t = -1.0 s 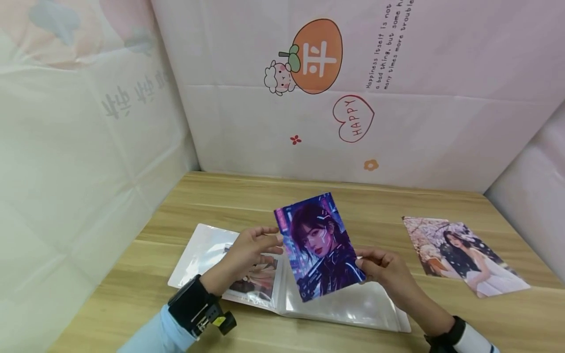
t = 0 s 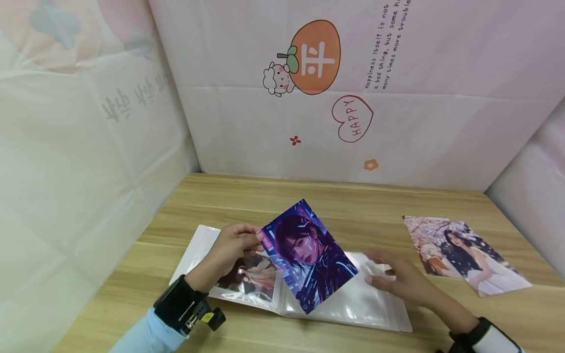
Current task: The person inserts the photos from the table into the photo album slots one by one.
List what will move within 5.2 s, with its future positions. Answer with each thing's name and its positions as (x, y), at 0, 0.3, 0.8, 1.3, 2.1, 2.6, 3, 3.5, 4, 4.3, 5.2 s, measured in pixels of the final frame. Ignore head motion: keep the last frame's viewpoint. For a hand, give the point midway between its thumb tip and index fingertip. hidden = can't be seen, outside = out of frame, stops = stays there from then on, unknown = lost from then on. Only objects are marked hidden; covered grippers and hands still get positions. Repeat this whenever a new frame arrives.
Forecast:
purple neon portrait photo: (307, 255) (307, 255) (296, 251) (252, 251) (246, 254) (248, 255) (252, 256) (255, 262) (257, 264) (260, 266) (282, 270)
left hand: (268, 236) (268, 237) (255, 239) (214, 252) (209, 259) (211, 260) (216, 264) (221, 267) (222, 266) (227, 268) (248, 271)
right hand: (370, 266) (376, 287) stops

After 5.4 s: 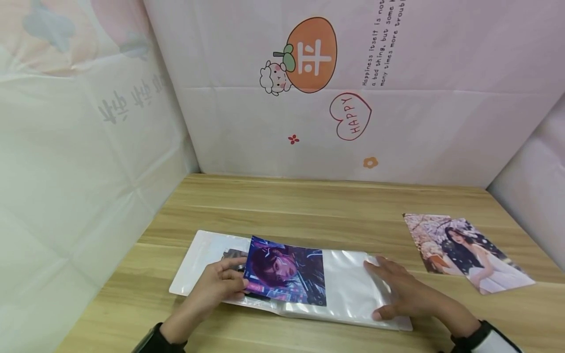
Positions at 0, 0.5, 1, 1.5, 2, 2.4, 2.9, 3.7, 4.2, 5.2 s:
purple neon portrait photo: (285, 271) (294, 273) (301, 274) (308, 275) (319, 278) (326, 278) (331, 279) (332, 279) (332, 279) (329, 286)
left hand: (252, 272) (261, 274) (268, 276) (273, 277) (283, 279) (289, 278) (295, 280) (296, 281) (313, 306) (306, 310)

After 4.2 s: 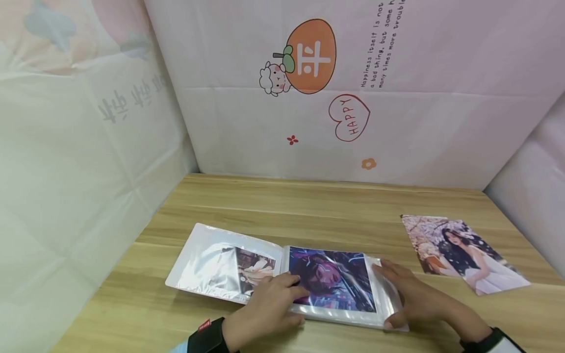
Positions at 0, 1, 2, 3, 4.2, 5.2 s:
purple neon portrait photo: (330, 279) (327, 286) (313, 263) (251, 247) hidden hidden
clear plastic photo album page: (335, 285) (333, 289) (317, 266) (247, 249) (230, 267) (233, 274)
left hand: (312, 307) (305, 311) (282, 301) (253, 274) (196, 265) (206, 290)

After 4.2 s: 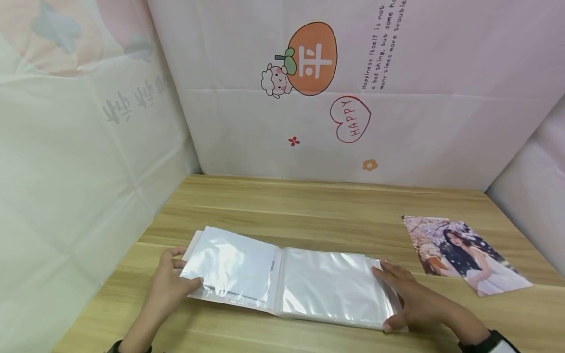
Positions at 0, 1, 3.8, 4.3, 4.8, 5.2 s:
photo of woman in white dress with dark blossom background: (479, 258) (479, 258) hidden hidden (480, 244) (452, 226)
left hand: (198, 265) (208, 289) (217, 289) (218, 288) (219, 285) (233, 276)

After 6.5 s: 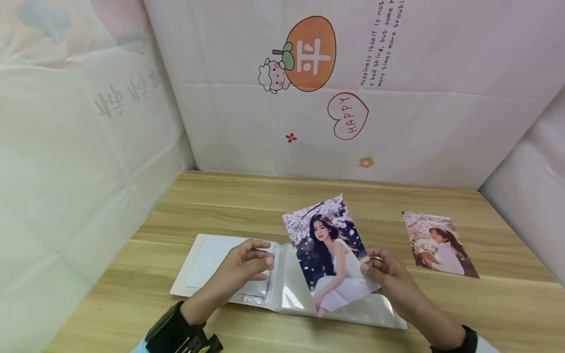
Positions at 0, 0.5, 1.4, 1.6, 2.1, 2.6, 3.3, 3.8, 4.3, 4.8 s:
photo of woman in white dress with dark blossom background: (331, 254) (311, 263) (306, 254) (306, 253) (329, 247) (335, 254) (330, 270) (323, 270) (314, 269) (312, 269)
left hand: (277, 254) (288, 259) (282, 254) (283, 255) (262, 266) (240, 279) stops
right hand: (368, 262) (347, 273) (344, 276) (344, 274) (370, 266) (379, 267) (364, 252) (356, 253) (347, 252) (345, 255)

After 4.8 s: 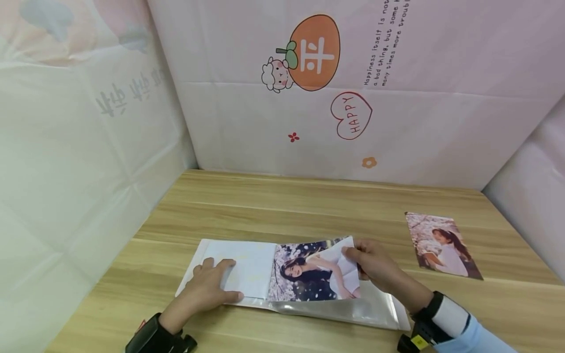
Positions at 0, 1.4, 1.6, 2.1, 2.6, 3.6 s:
photo of woman in white dress with dark blossom background: (314, 270) (288, 275) (284, 276) (275, 276) (263, 274) (242, 272)
right hand: (348, 255) (333, 263) (329, 261) (322, 262) (313, 269) (285, 278)

